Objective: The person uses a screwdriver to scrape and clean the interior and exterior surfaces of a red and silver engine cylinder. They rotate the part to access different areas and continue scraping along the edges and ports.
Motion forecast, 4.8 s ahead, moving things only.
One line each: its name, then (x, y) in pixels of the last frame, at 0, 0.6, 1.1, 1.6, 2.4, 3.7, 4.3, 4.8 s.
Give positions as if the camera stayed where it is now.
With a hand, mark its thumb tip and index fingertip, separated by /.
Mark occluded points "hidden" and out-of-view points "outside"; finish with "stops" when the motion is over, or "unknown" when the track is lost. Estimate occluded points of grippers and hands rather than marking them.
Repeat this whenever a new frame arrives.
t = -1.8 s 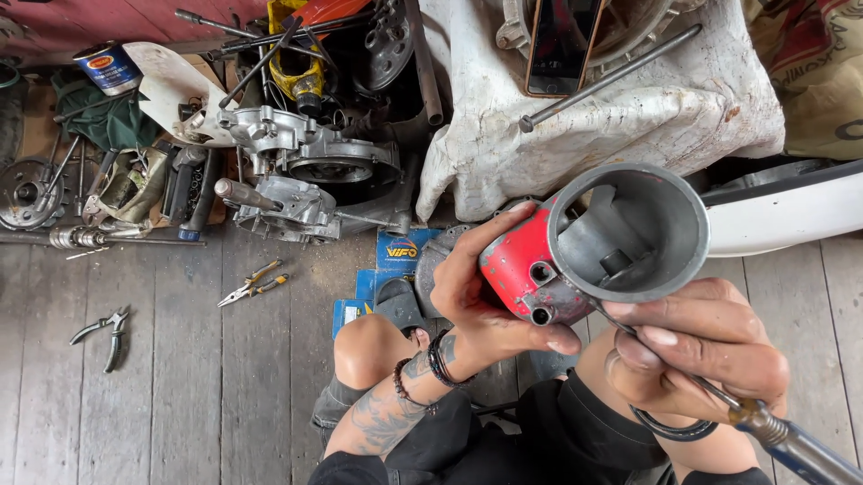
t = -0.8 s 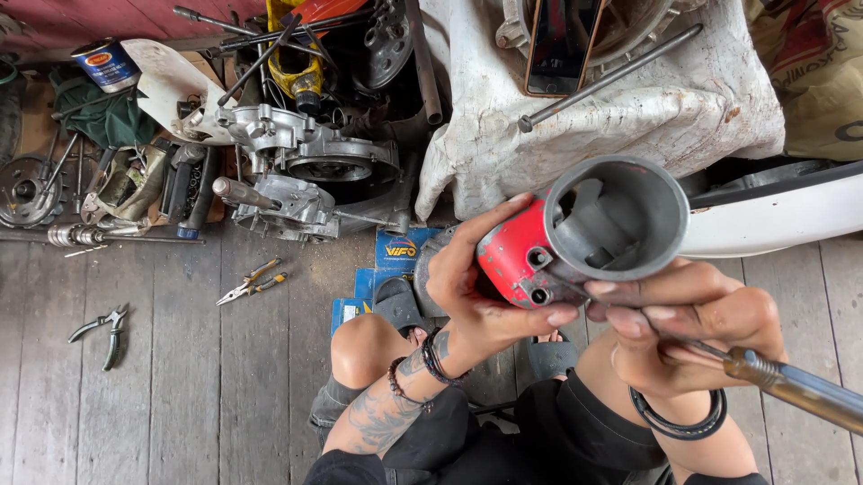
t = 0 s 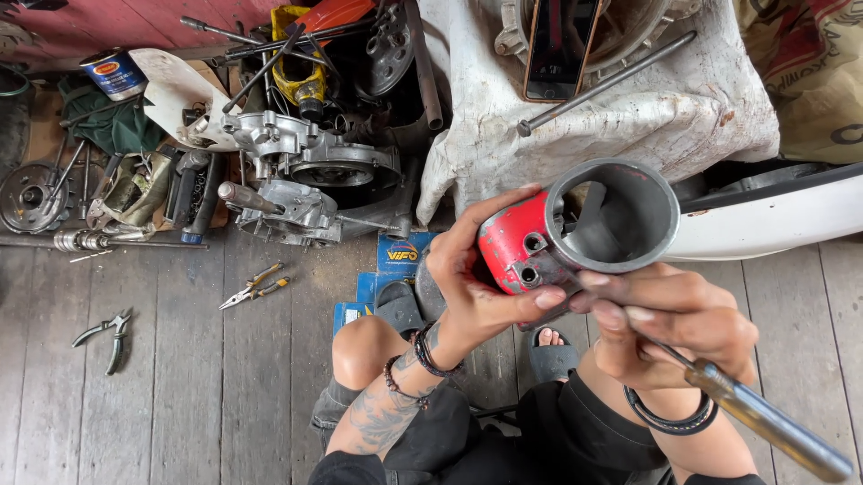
red and silver metal engine housing: (569, 236) (551, 233) (552, 232) (549, 221) (507, 208) (492, 211) stops
screwdriver with dark amber handle: (708, 379) (683, 324) (679, 314) (689, 326) (717, 302) (740, 272) (733, 263) (707, 247)
left hand: (561, 293)/(523, 195) (551, 260)/(516, 179) (557, 260)/(518, 175) (562, 266)/(508, 190) (540, 264)/(503, 210) (531, 266)/(541, 224) (521, 254)/(544, 221) (551, 274)/(530, 208)
right hand: (611, 311)/(658, 331) (590, 263)/(626, 281) (583, 261)/(618, 281) (600, 268)/(634, 284) (613, 264)/(654, 291) (629, 249)/(671, 257) (617, 245)/(651, 255) (601, 237)/(641, 252)

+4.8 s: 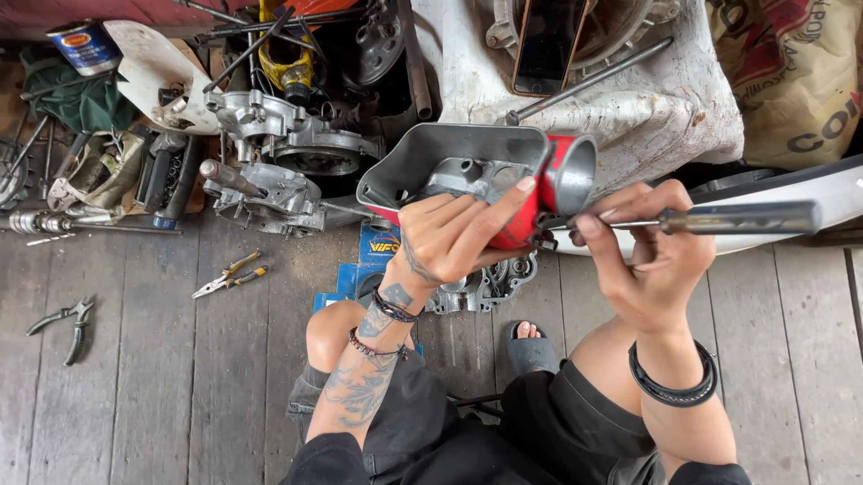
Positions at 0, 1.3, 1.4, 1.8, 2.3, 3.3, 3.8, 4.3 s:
red and silver metal engine housing: (483, 182) (542, 271) (537, 273) (547, 260) (617, 227) (574, 218) (513, 238) (447, 197)
screwdriver with dark amber handle: (681, 221) (739, 340) (709, 336) (644, 257) (707, 255) (687, 246) (630, 252) (540, 208)
left hand: (538, 246)/(521, 181) (499, 191)/(509, 173) (487, 209)/(490, 188) (510, 223)/(498, 196) (565, 153)/(554, 149) (549, 199)/(533, 177) (456, 238)/(449, 246) (431, 323)/(405, 230)
right hand: (585, 213)/(621, 226) (740, 269)/(682, 239) (657, 277)/(642, 236) (610, 250)/(594, 220) (621, 264)/(643, 228) (600, 249)/(613, 208) (561, 266)/(551, 224) (483, 219)/(485, 193)

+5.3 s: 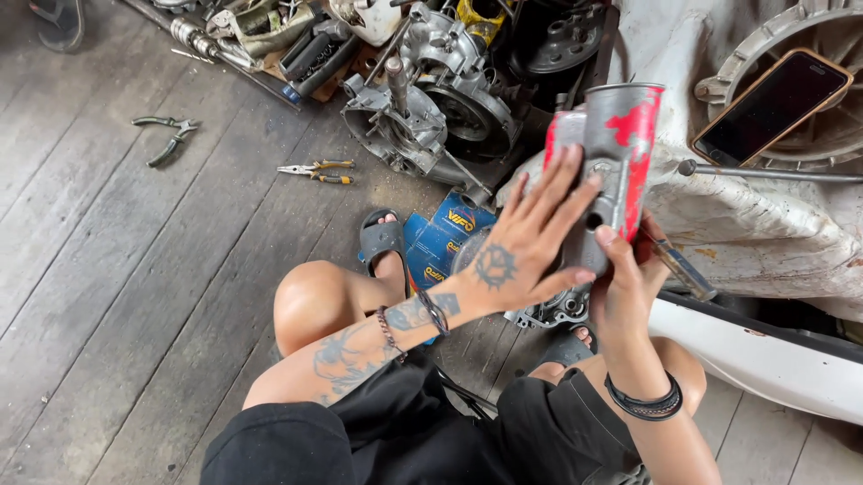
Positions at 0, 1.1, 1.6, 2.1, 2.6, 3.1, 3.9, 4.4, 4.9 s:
red and silver metal engine housing: (600, 182) (562, 210) (575, 223) (585, 219) (591, 232) (585, 227) (551, 206) (586, 194) (647, 183)
screwdriver with dark amber handle: (672, 256) (656, 257) (684, 273) (683, 266) (687, 275) (684, 274) (645, 243) (676, 257) (734, 258)
left hand: (593, 276)/(595, 177) (565, 193)/(524, 95) (568, 193)/(549, 132) (576, 168)/(570, 119) (607, 197)/(562, 163) (598, 197)/(565, 154) (526, 139)/(520, 133) (575, 154)/(578, 129) (621, 208)/(634, 178)
right hand: (608, 231)/(641, 209) (579, 245)/(605, 212) (606, 269)/(607, 225) (611, 255)/(621, 226) (621, 263)/(624, 229) (622, 264)/(638, 233) (592, 245)/(600, 220) (617, 245)/(624, 213) (686, 227)/(668, 183)

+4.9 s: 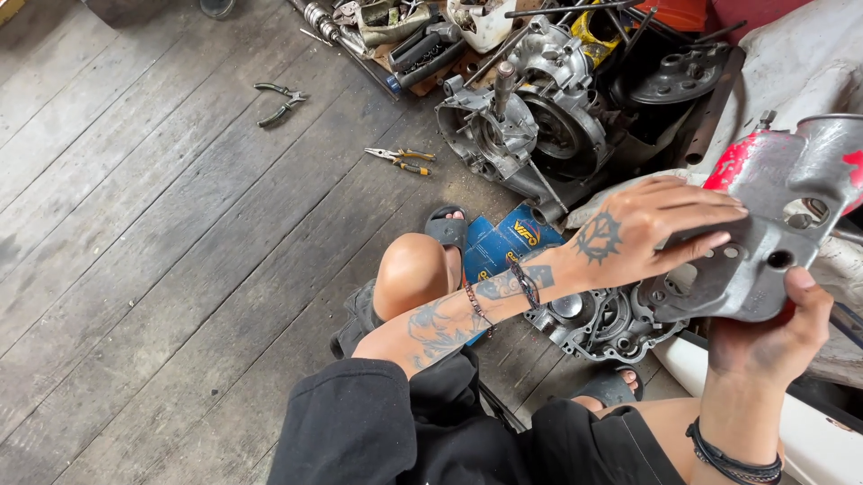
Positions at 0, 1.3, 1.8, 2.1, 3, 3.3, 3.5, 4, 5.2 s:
red and silver metal engine housing: (755, 222) (790, 247) (749, 239) (747, 240) (741, 245) (720, 245) (720, 247) (718, 247) (763, 244)
screwdriver with dark amber handle: (844, 319) outside (834, 342) (835, 350) (846, 350) (837, 355) (840, 358) (839, 361) (850, 367)
left hand: (722, 241)/(744, 213) (733, 169)/(732, 172) (757, 196)/(743, 142) (755, 180)/(739, 154) (729, 154)/(735, 151) (723, 145)/(713, 162) (721, 146)/(710, 166) (719, 145)/(707, 165) (748, 163)/(729, 196)
right hand: (794, 275)/(779, 228) (814, 323)/(821, 282) (782, 314)/(796, 287) (765, 315)/(783, 262) (811, 282)/(783, 258) (797, 282)/(771, 272) (800, 284)/(774, 276) (800, 285)/(766, 258) (811, 291)/(791, 256)

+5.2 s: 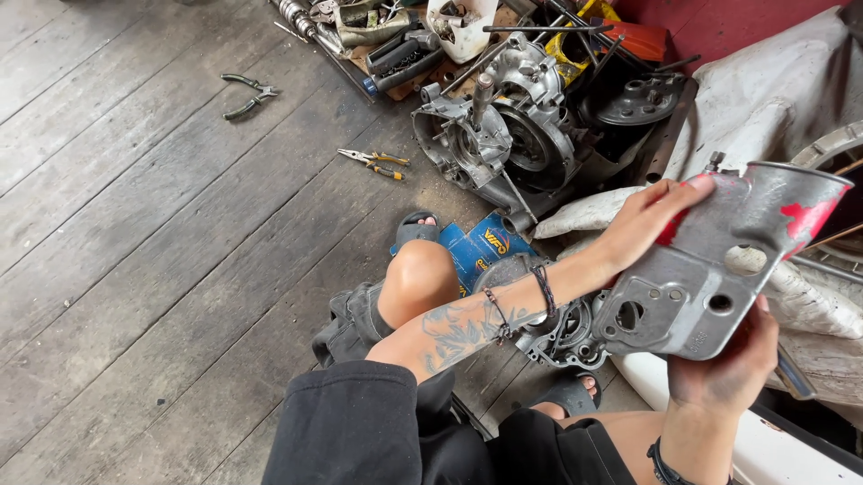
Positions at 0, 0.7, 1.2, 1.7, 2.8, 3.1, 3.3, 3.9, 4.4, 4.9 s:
red and silver metal engine housing: (719, 259) (757, 319) (711, 225) (743, 233) (730, 215) (742, 226) (765, 237) (765, 230) (768, 206) (756, 194)
screwdriver with dark amber handle: (790, 372) (808, 396) (795, 376) (778, 352) (692, 368) (724, 367) (729, 366) (705, 359) (713, 354) (725, 358)
left hand: (709, 183)/(689, 213) (784, 253)/(725, 299) (634, 150)/(676, 184) (681, 163)/(699, 205) (633, 191)/(645, 217) (668, 187)/(657, 215) (703, 202)/(687, 246) (710, 215)/(693, 245) (742, 221)/(707, 238) (709, 209)/(683, 233)
right hand: (758, 303)/(741, 271) (807, 320)/(797, 288) unknown

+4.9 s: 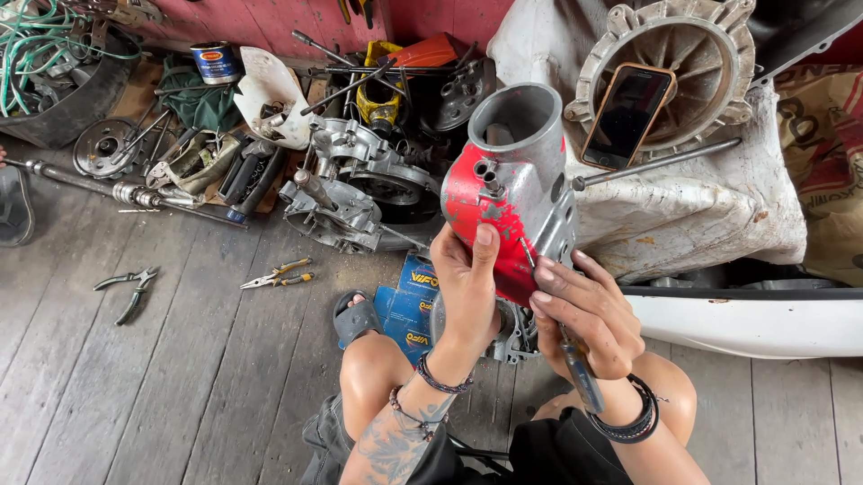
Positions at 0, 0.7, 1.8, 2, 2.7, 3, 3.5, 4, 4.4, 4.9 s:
red and silver metal engine housing: (512, 193) (456, 210) (471, 206) (473, 207) (480, 200) (479, 204) (480, 203) (484, 208) (482, 205) (471, 204)
screwdriver with dark amber handle: (569, 348) (520, 333) (531, 316) (531, 326) (535, 318) (533, 329) (531, 320) (553, 318) (535, 334) (524, 334)
left hand: (489, 223)/(491, 247) (434, 224)/(449, 230) (465, 221)/(476, 232) (456, 211)/(468, 235) (475, 215)/(484, 235) (469, 214)/(471, 247) (476, 209)/(474, 245) (467, 203)/(474, 229) (458, 205)/(465, 242) (472, 207)/(466, 244)
right hand: (531, 301)/(532, 298) (494, 289)/(507, 287) (510, 261)/(527, 261) (506, 282)/(523, 277) (514, 260)/(532, 261) (511, 285)/(529, 282) (509, 271)/(523, 270) (524, 270)/(536, 265) (499, 280)/(505, 284) (490, 275)/(495, 281)

